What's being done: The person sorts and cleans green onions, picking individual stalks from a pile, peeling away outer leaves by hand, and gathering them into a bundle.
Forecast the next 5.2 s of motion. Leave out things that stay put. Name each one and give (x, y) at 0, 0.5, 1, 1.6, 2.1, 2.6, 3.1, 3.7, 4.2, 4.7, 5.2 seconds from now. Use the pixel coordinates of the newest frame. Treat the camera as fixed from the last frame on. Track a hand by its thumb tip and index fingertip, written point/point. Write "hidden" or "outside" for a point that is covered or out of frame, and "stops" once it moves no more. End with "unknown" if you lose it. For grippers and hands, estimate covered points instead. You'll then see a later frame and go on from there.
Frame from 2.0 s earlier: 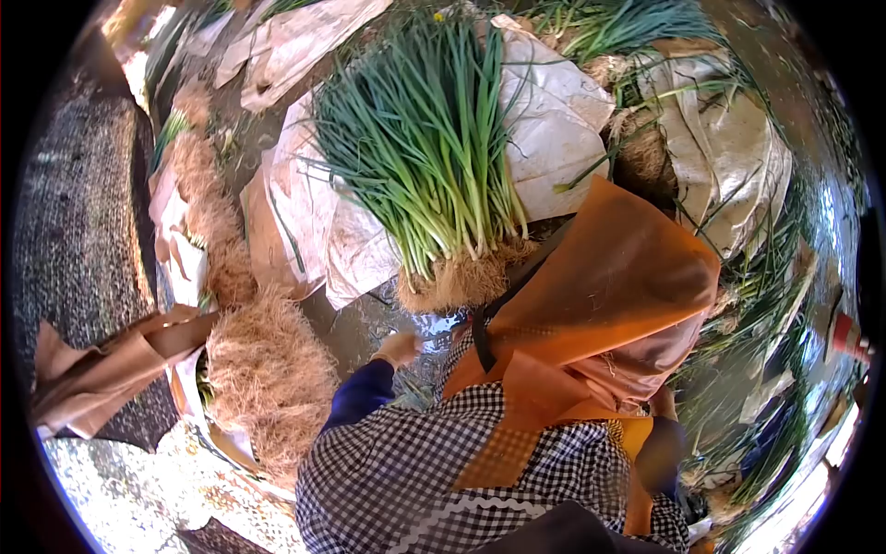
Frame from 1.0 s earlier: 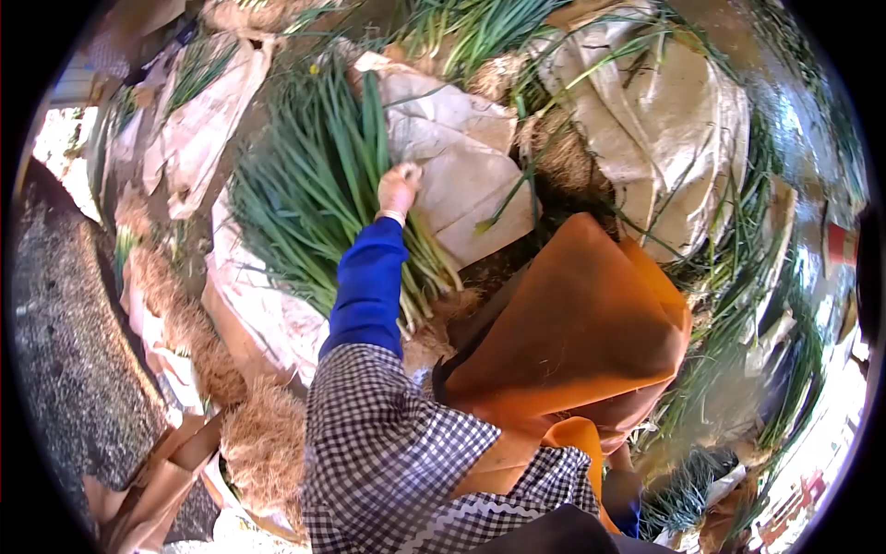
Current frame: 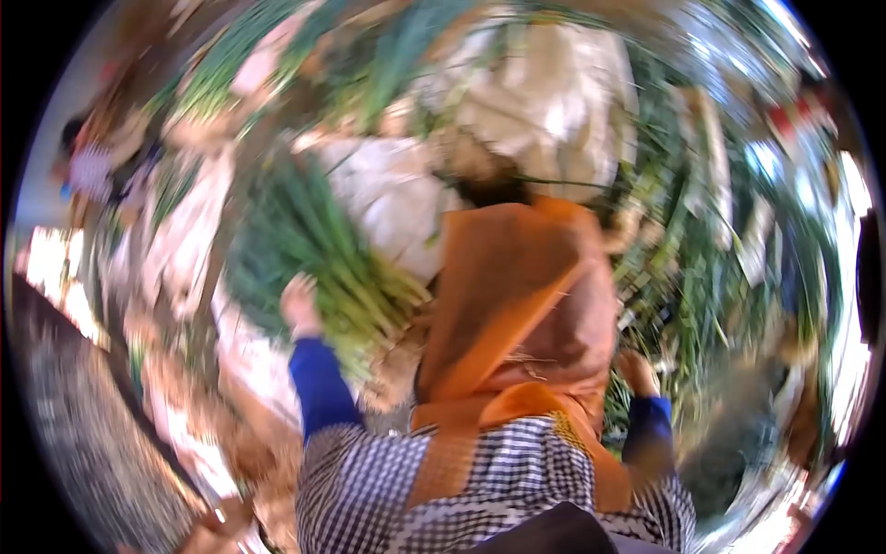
bunch of green onions: hidden hidden (651, 275) (669, 285) (668, 294) (666, 289) (656, 282) (663, 287) (671, 289) (664, 302) (665, 305)
left hand: (296, 291)/(300, 281) (371, 404)/(364, 398) (573, 275)/(576, 261) (642, 328)/(638, 313) (634, 335)/(641, 326) (640, 334)/(637, 338) (628, 309)/(628, 326) (633, 328)/(630, 337) (639, 338)/(638, 336) (629, 361)/(629, 356) (629, 361)/(628, 362)
right hand: (619, 359)/(620, 363) (646, 211)/(645, 206) (634, 276)/(622, 275) (662, 311)/(652, 315) (706, 391)/(700, 391) (654, 293)/(657, 302) (698, 396)/(687, 405) (654, 294)/(643, 299) (683, 337)/(679, 341) (686, 305)/(679, 316) (736, 304)/(726, 308)

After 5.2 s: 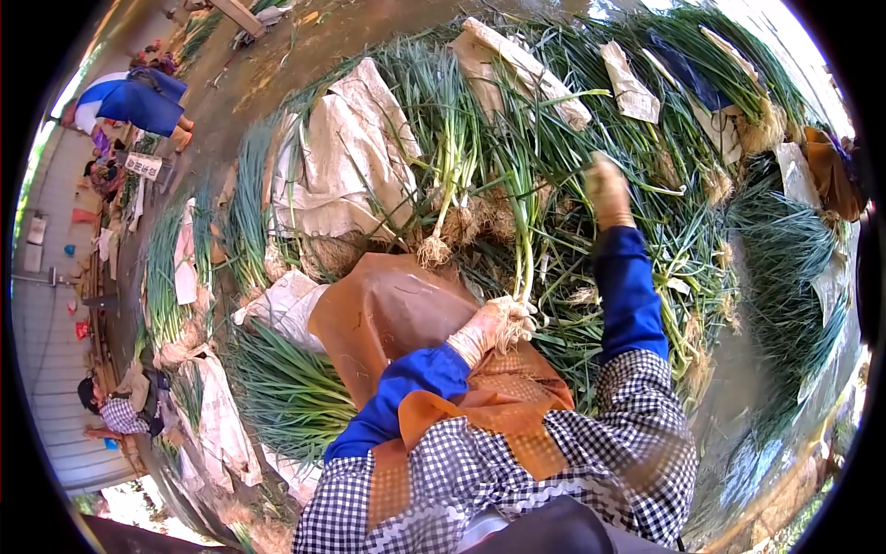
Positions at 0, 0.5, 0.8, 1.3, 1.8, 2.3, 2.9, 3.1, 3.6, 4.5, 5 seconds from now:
bunch of green onions: (523, 235) (429, 172) (198, 91) (443, 237) (432, 232) (435, 234) (323, 202) (348, 225) (425, 248) (421, 250) (432, 249)
left hand: (525, 310)/(532, 309) (391, 225)/(423, 211) (175, 223)/(179, 238) (528, 293)/(523, 292) (508, 280)/(504, 273) (506, 280)/(513, 278) (363, 236)/(367, 221) (393, 250)/(395, 238) (511, 283)/(510, 277) (494, 270)/(496, 270) (504, 289)/(506, 287)
right hand: (603, 164)/(598, 176) (544, 251)/(553, 256) (521, 239)/(523, 239) (518, 251)/(516, 256) (597, 256)/(590, 264) (519, 268)/(521, 259) (466, 209)/(474, 208) (494, 208)/(493, 210) (517, 264)/(500, 265) (608, 265)/(590, 264) (487, 259)/(488, 258)

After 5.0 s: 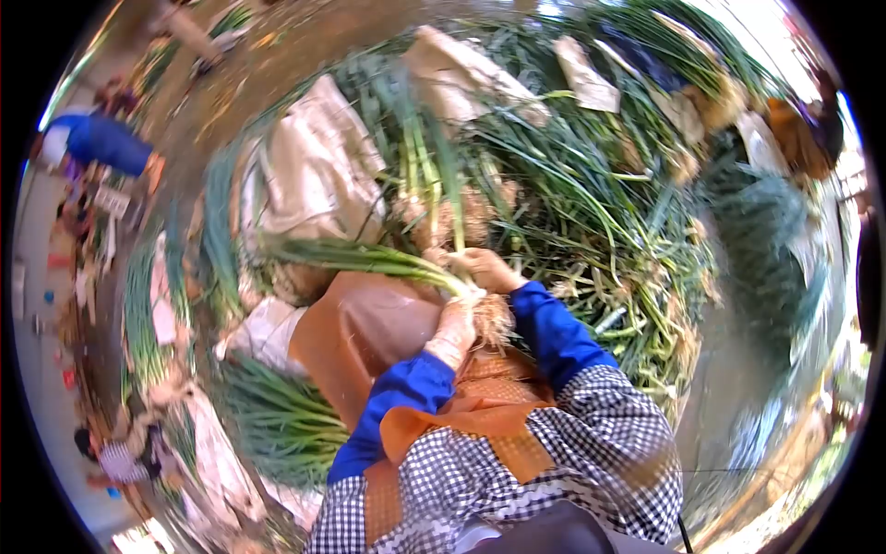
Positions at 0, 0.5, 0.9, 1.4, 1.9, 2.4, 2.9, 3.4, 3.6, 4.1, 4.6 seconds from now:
bunch of green onions: (401, 263) (405, 268) (311, 256) (385, 266) (382, 265) (387, 261) (387, 262) (385, 265) (373, 256) (239, 253) (382, 261)
left hand: (479, 294)/(481, 292) (478, 294)/(483, 283) (361, 278)/(357, 259) (477, 288)/(475, 287) (460, 283)/(462, 275) (467, 286)/(464, 283) (464, 280)/(465, 275) (463, 286)/(468, 285) (441, 281)/(448, 272) (293, 267)/(289, 248) (472, 279)/(469, 279)
right hand: (458, 267)/(459, 266) (576, 244)/(575, 248) (429, 240)/(437, 237) (452, 232)/(452, 246) (530, 261)/(533, 274) (457, 256)/(475, 264) (517, 275)/(520, 272) (453, 271)/(472, 274) (487, 242)/(490, 251) (414, 183)/(419, 182) (449, 243)/(459, 248)

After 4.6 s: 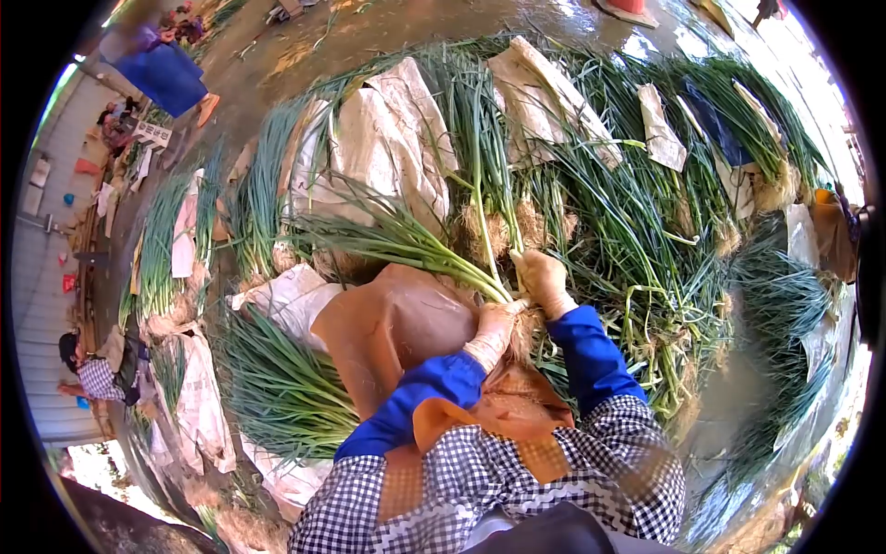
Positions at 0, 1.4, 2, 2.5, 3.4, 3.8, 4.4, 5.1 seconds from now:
left hand: (522, 299)/(519, 298) (513, 295)/(513, 295) (522, 300)/(516, 296) (522, 299)/(517, 298) (513, 301)/(513, 298) (513, 299)/(516, 295) (495, 295)/(500, 289) (508, 297)/(511, 288)
right hand: (513, 260)/(520, 267) (522, 239)/(526, 239) (557, 225)/(558, 220) (525, 230)/(531, 229) (527, 312)/(536, 318) (536, 256)/(524, 260) (583, 289)/(581, 303) (572, 289)/(576, 280)

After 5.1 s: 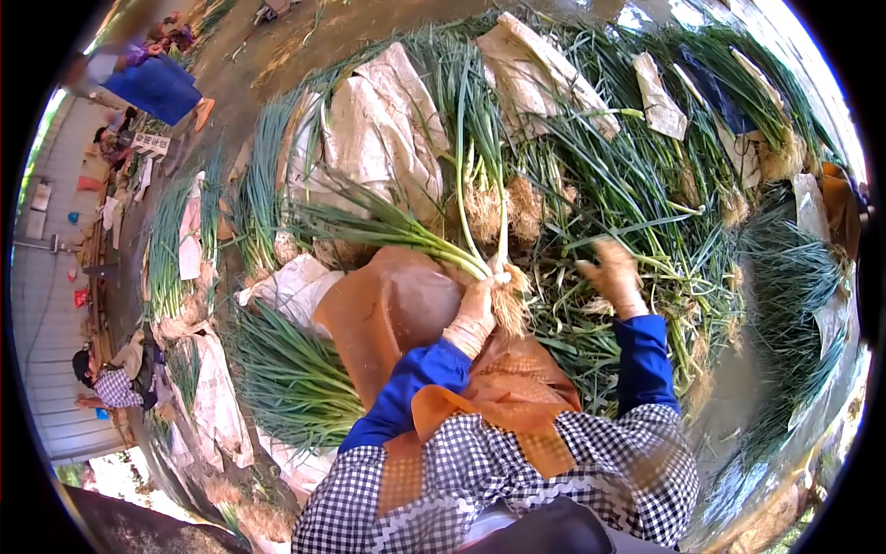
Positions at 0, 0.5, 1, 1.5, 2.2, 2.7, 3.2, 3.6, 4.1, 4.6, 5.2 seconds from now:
bunch of green onions: (432, 244) (302, 198) (437, 232) (443, 244) (445, 244) (444, 245) (438, 244) (435, 241) (430, 235) (440, 244) (444, 239)
left hand: (505, 274)/(508, 265) (346, 275)/(349, 251) (497, 272)/(499, 266) (515, 281)/(516, 277) (509, 294)/(513, 283) (502, 289)/(507, 279) (495, 281)/(503, 278) (496, 286)/(505, 276) (480, 285)/(496, 275) (505, 293)/(514, 277) (489, 280)/(501, 273)
right hand: (571, 263)/(575, 254) (586, 219)/(591, 221) (526, 246)/(512, 246) (606, 253)/(595, 261) (509, 229)/(503, 242) (498, 213)/(500, 218) (603, 274)/(599, 281) (499, 259)/(510, 255) (500, 215)/(487, 222) (503, 225)/(499, 236) (647, 270)/(654, 275)

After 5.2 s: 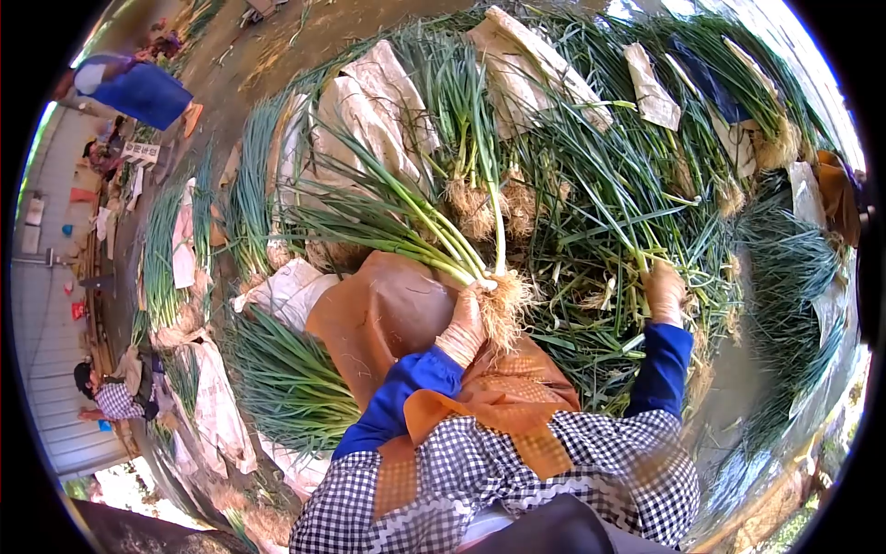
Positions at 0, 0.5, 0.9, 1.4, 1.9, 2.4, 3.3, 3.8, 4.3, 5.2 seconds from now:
bunch of green onions: (436, 240) (424, 236) (169, 211) (432, 243) stops
left hand: (483, 279)/(495, 272) (466, 277)/(492, 265) (262, 271)/(287, 222) (505, 280)/(513, 267) (506, 277)/(508, 270) (496, 277)/(499, 268) (483, 272)/(492, 256) (490, 267)/(498, 263) (491, 268)/(495, 261) (486, 264)/(492, 256)
right hand: (644, 265)/(651, 270) (571, 226)/(564, 247) (488, 173)/(482, 169) (518, 243)/(516, 243) (544, 261)/(546, 268) (510, 210)/(499, 224) (600, 252)/(610, 253) (507, 244)/(521, 254) (507, 211)/(496, 194) (594, 253)/(599, 244)

